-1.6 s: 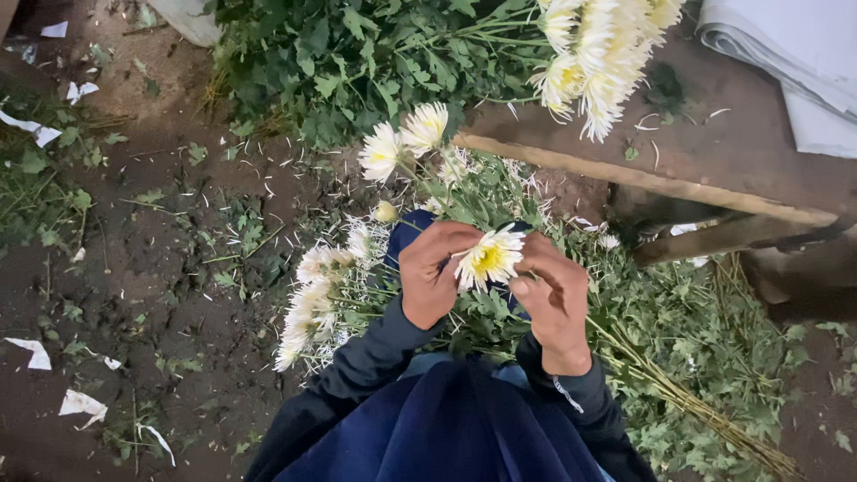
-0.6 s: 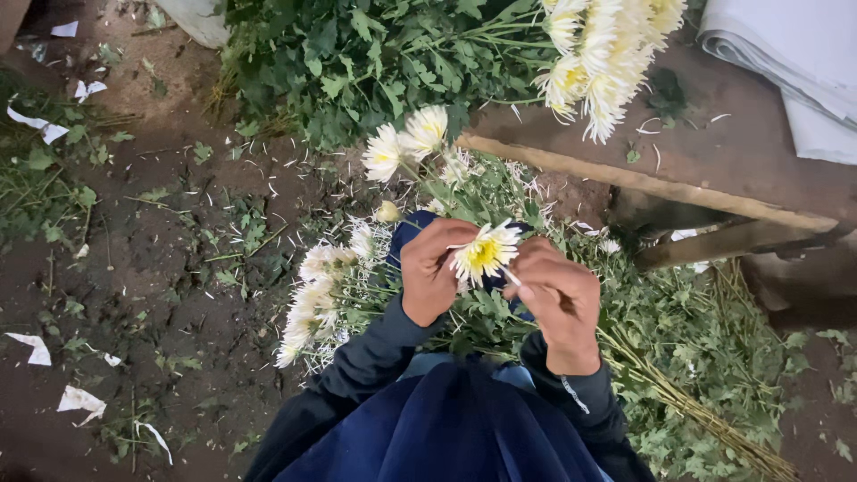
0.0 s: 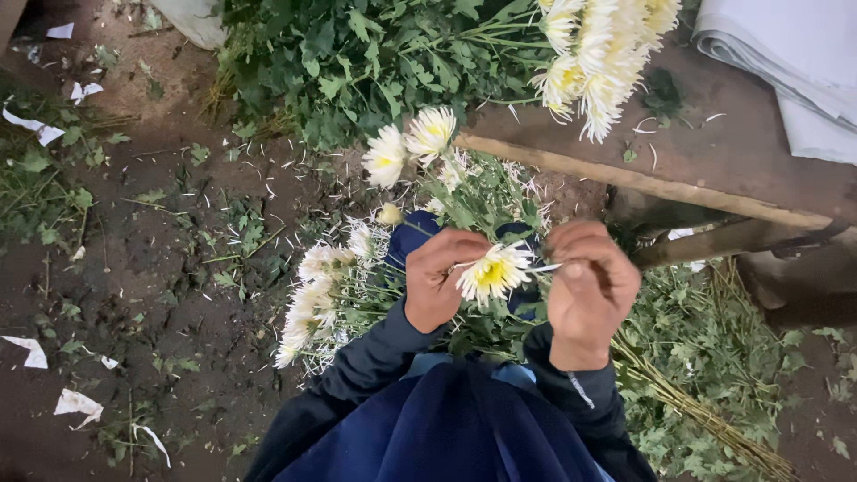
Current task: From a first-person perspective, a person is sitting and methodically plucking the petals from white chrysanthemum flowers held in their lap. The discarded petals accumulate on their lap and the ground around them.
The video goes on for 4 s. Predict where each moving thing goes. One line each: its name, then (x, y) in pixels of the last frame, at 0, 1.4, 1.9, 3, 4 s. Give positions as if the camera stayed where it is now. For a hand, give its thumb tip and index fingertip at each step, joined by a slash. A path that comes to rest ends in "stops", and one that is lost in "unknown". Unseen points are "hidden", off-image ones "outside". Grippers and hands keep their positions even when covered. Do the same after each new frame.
white chrysanthemum stem with several blooms: (493, 272) (497, 275) (510, 283) (505, 267) (502, 268)
left hand: (470, 255)/(485, 241) (476, 260)/(495, 248) (487, 267)/(495, 261) (484, 242)/(498, 237) (483, 250)/(495, 245)
right hand: (567, 262)/(561, 254) (503, 253)/(498, 246) (503, 244)/(496, 247) (491, 293)/(493, 310) (515, 284)/(503, 304)

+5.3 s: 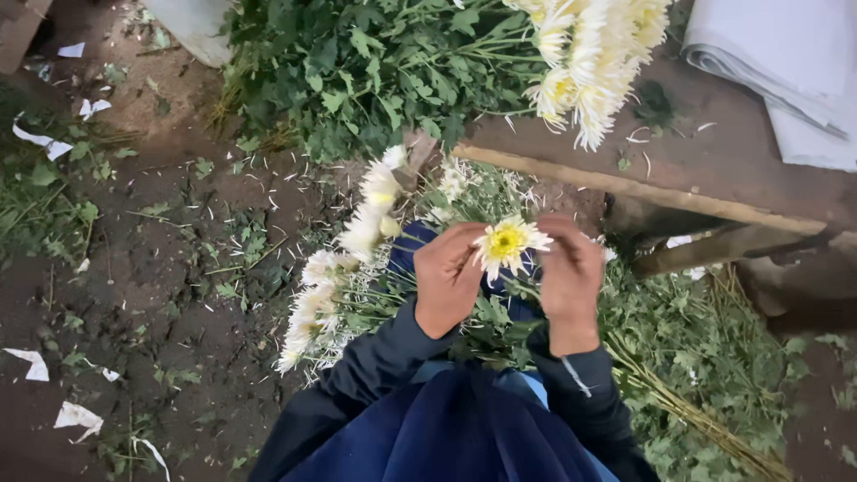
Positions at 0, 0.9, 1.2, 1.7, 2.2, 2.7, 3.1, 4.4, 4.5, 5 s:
white chrysanthemum stem with several blooms: (505, 245) (506, 263) (509, 265) (511, 272) (509, 273) (498, 256) (493, 251) (490, 244) stops
left hand: (475, 243)/(492, 232) (477, 253)/(491, 244) (479, 257)/(498, 246) (483, 265)/(502, 249) (492, 269)/(510, 260) (481, 259)/(493, 245) (471, 251)/(487, 240) (465, 246)/(477, 235) (466, 246)/(480, 238) (469, 236)/(484, 222)
right hand: (537, 242)/(532, 234) (577, 235)/(569, 232) (542, 238)/(533, 242) (536, 243)/(524, 245) (540, 253)/(527, 241) (557, 252)/(538, 247) (566, 239)/(545, 243) (568, 250)/(560, 246) (548, 260)/(534, 249) (507, 298)/(487, 288)

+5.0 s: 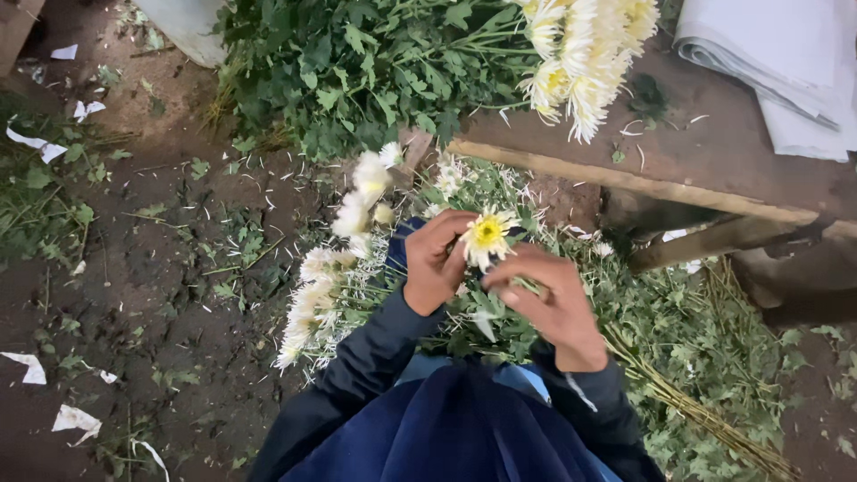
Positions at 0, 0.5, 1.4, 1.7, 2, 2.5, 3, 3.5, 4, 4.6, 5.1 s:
white chrysanthemum stem with several blooms: (487, 236) (486, 224) (491, 240) (490, 240) (496, 246) (500, 251) (523, 287) (493, 287) (461, 202) (469, 226) (484, 231)
left hand: (466, 230)/(480, 216) (471, 220)/(478, 214) (480, 236)/(482, 227) (478, 232)/(482, 225) (482, 232)/(487, 225) (490, 240)/(497, 231) (511, 264)/(522, 264) (501, 289)/(500, 275) (531, 346)/(553, 322) (464, 216)/(474, 210) (476, 231)/(481, 215)
right hand: (503, 290)/(484, 280) (471, 306)/(467, 311) (496, 269)/(487, 288) (495, 299)/(482, 306) (509, 282)/(497, 292) (534, 254)/(532, 248) (507, 203)/(484, 177) (441, 226)/(429, 211) (493, 186)/(481, 190) (505, 219)/(490, 208) (519, 228)/(516, 218)

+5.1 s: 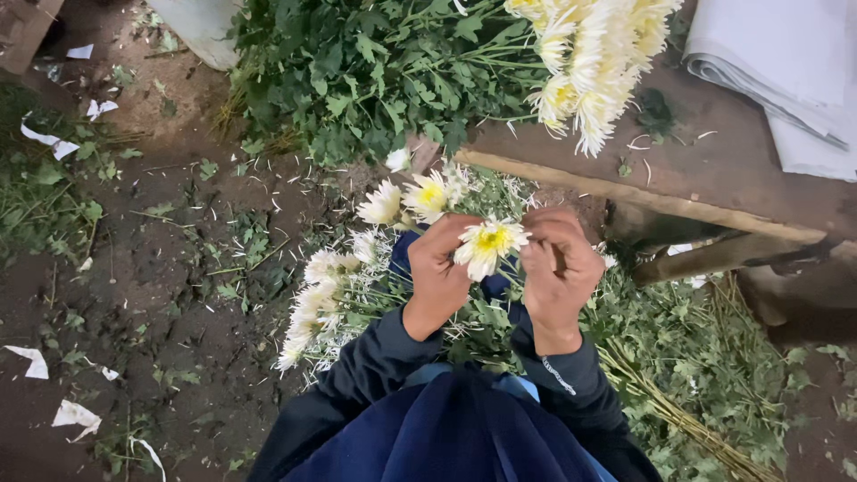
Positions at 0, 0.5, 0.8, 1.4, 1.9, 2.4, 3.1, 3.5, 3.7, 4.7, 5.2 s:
white chrysanthemum stem with several blooms: (490, 242) (491, 238) (489, 244) (493, 256) (497, 259) (502, 261) (500, 251) (492, 240) (493, 240) (491, 238) (497, 241)
left hand: (483, 241)/(487, 226) (479, 250)/(489, 237) (474, 245)/(484, 239) (473, 252)/(487, 241) (475, 251)/(492, 238) (479, 256)/(492, 245) (480, 250)/(491, 238) (483, 237)/(492, 225) (481, 236)/(493, 225) (468, 232)/(481, 220) (478, 230)/(483, 225)
right hand: (525, 241)/(523, 231) (523, 256)/(524, 235) (556, 244)/(544, 230) (585, 238)/(577, 228) (586, 232)/(577, 229) (567, 228)/(558, 228) (547, 242)/(545, 231) (519, 264)/(511, 256) (498, 268)/(494, 275) (496, 281)/(496, 296) (487, 280)/(475, 286)

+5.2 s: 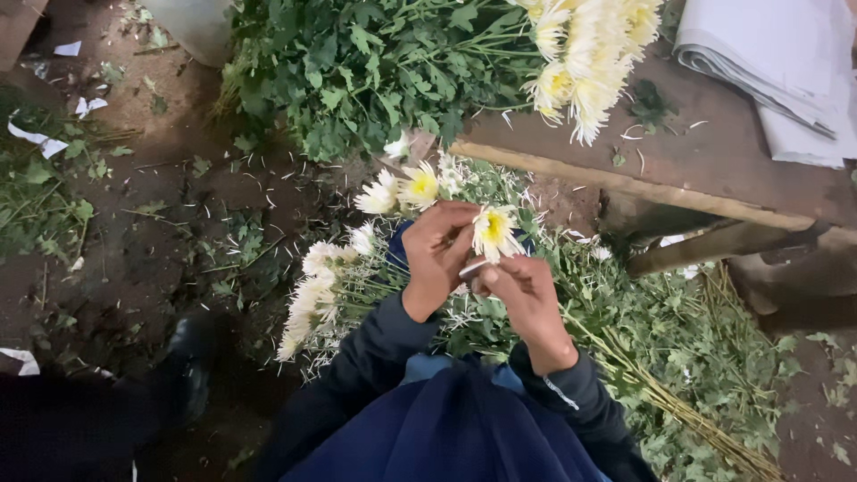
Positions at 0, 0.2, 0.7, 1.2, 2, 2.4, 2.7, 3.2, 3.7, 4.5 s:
white chrysanthemum stem with several blooms: (494, 232) (495, 231) (494, 232) (488, 227) (493, 234) (494, 240) (505, 246) (518, 263) (523, 270) (523, 279)
left hand: (475, 222)/(480, 217) (475, 221)/(478, 214) (471, 217)/(478, 211) (477, 217)/(478, 218) (479, 223)/(484, 219) (489, 232)/(489, 226) (500, 245)/(503, 241) (496, 256)/(507, 256) (500, 261)/(511, 259) (497, 264)/(507, 271)
right hand: (485, 271)/(473, 277) (484, 266)/(472, 272) (492, 268)/(482, 285) (483, 300)/(459, 295) (510, 264)/(506, 262) (516, 294)/(506, 298) (570, 232)/(550, 225) (586, 217)/(559, 219) (537, 244)/(520, 228) (505, 253)/(493, 255)

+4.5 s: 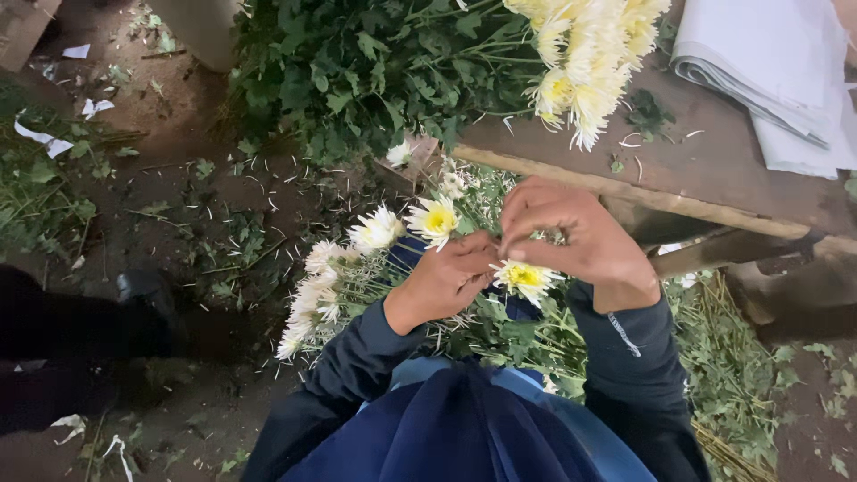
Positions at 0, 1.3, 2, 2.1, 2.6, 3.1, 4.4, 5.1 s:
white chrysanthemum stem with several blooms: (524, 277) (508, 262) (505, 247) (499, 240) (497, 237) (497, 242) (488, 229) (485, 216)
left hand: (498, 264)/(507, 270) (479, 249)/(502, 250) (485, 243)/(498, 239) (477, 233)/(491, 230) (480, 226)/(489, 225) (488, 229)/(490, 227) (469, 219)/(479, 218) (372, 212)/(366, 198)
right hand: (506, 249)/(495, 251) (549, 241)/(544, 250) (554, 276)/(549, 272) (565, 293)/(549, 282) (487, 272)/(486, 287) (503, 273)/(488, 281) (504, 287)/(494, 292) (517, 267)/(514, 253)

